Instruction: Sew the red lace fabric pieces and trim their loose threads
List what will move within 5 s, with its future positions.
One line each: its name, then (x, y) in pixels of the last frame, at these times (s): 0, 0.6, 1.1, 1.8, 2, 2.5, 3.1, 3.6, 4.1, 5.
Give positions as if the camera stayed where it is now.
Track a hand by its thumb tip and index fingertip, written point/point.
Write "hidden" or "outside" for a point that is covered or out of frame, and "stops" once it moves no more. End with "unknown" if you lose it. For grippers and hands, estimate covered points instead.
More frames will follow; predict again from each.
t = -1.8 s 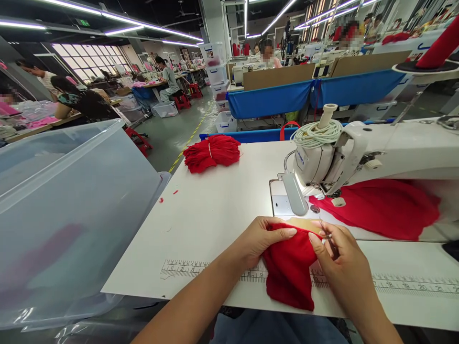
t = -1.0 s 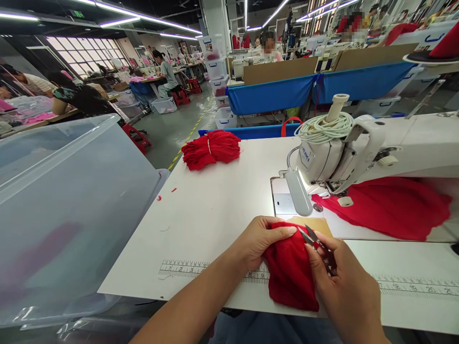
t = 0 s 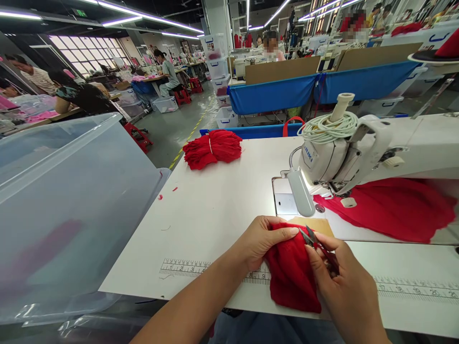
red lace fabric piece: (293, 269) (294, 271) (303, 279) (300, 272) (299, 271) (294, 271) (298, 272) (297, 273) (297, 274) (288, 265)
red-handled thread snips: (322, 249) (320, 249) (335, 236) (345, 246) (342, 247) (319, 247) (318, 243) (334, 245) (333, 243) hidden
left hand: (304, 233)/(304, 235) (309, 233)/(304, 241) (316, 248)/(312, 255) (306, 232)/(301, 240) (308, 238)/(306, 239) (305, 233)/(304, 238) (308, 235)/(301, 242) (305, 236)/(302, 241) (311, 241)/(302, 249) (302, 232)/(294, 237)
right hand: (312, 245)/(312, 239) (312, 243)/(309, 238) (327, 237)/(328, 230) (324, 235)/(323, 247) (322, 237)/(322, 246) (316, 250)/(315, 239) (323, 243)/(315, 237) (320, 245)/(317, 245) (316, 233)/(315, 244) unknown

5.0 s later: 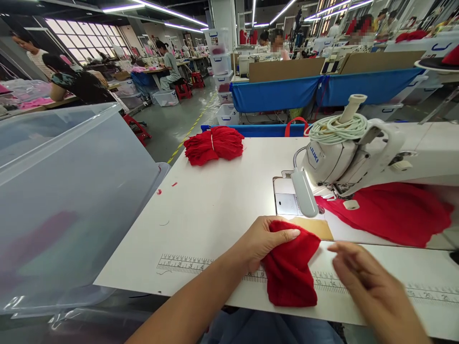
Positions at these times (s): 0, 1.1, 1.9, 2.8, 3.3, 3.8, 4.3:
red lace fabric piece: (290, 265) (291, 266) (289, 266) (286, 261) (264, 273) (240, 282) (271, 267)
red-handled thread snips: hidden (347, 251) (343, 257) (349, 262) hidden hidden hidden
left hand: (306, 233)/(297, 237) (310, 234)/(300, 239) (309, 238)/(300, 244) (308, 232)/(299, 235) (281, 237)/(275, 218) (248, 236)/(264, 226) (276, 229)/(268, 247)

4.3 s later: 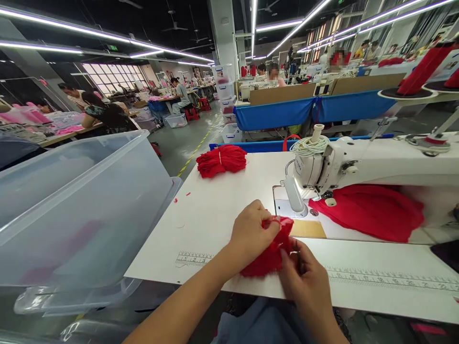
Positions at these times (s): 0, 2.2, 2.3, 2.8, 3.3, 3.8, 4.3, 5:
red lace fabric piece: (268, 251) (289, 257) (289, 259) (291, 267) (302, 271) (300, 266) (297, 272) (293, 272)
red-handled thread snips: hidden (366, 266) (363, 259) (380, 261) (380, 261) (371, 258) (325, 246) (314, 236)
left hand: (272, 223)/(265, 234) (262, 209)/(261, 208) (273, 212)/(268, 217) (269, 233)/(276, 235) (301, 233)/(291, 234) (296, 227)/(289, 228) (302, 232)/(300, 234) (299, 232)/(284, 239)
right hand: (279, 253)/(279, 247) (360, 268)/(357, 256) (360, 265)/(359, 250) (305, 229)/(299, 227) (324, 227)/(323, 234) (362, 253)/(367, 250) (309, 244)/(309, 233) (300, 223)/(298, 227)

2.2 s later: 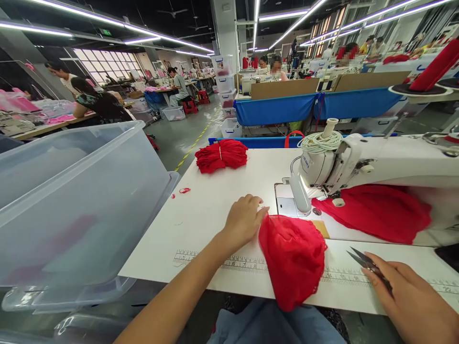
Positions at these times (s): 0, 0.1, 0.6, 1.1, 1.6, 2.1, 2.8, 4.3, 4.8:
red lace fabric piece: (292, 258) (293, 259) (295, 269) (308, 274) (307, 269) (303, 275) (299, 275) (294, 266) (295, 267)
red-handled thread snips: (373, 269) (371, 262) (394, 266) (394, 266) (377, 260) (334, 249) (323, 238) (434, 259) (371, 263)
left hand: (265, 207)/(263, 206) (276, 210)/(270, 216) (273, 233)/(280, 235) (309, 235)/(296, 235) (303, 228)/(294, 228) (308, 233)/(305, 235) (305, 233)/(289, 240) (296, 217)/(285, 222) (297, 219)/(290, 224)
right hand: (366, 269)/(361, 257) (367, 268)/(364, 251) (310, 229)/(303, 227) (333, 228)/(329, 235) (368, 255)/(372, 251) (316, 246)/(315, 234) (307, 224)/(303, 227) (397, 243)/(426, 237) (365, 261)/(366, 250)

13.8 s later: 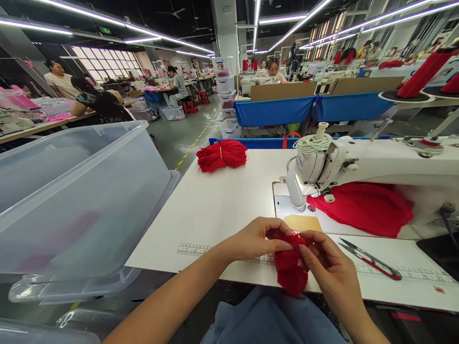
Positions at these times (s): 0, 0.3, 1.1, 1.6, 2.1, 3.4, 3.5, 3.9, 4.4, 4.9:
red lace fabric piece: (290, 265) (289, 261) (279, 263) (296, 269) (285, 263) (291, 274) (292, 271) (288, 267) (296, 272) (298, 274)
left hand: (298, 250)/(291, 243) (285, 222)/(286, 221) (285, 224)/(293, 230) (287, 223)/(289, 230) (285, 221)/(288, 227) (293, 227)/(298, 234) (292, 223)/(296, 231) (287, 219)/(288, 228) (294, 230)/(311, 228) (292, 224)/(301, 232)
right hand: (301, 243)/(301, 236) (296, 240)/(296, 241) (295, 243)/(289, 247) (312, 235)/(307, 237) (297, 240)/(295, 235) (308, 231)/(302, 229) (305, 233)/(304, 226) (305, 234)/(303, 236) (301, 233)/(293, 234) (309, 237)/(304, 227)

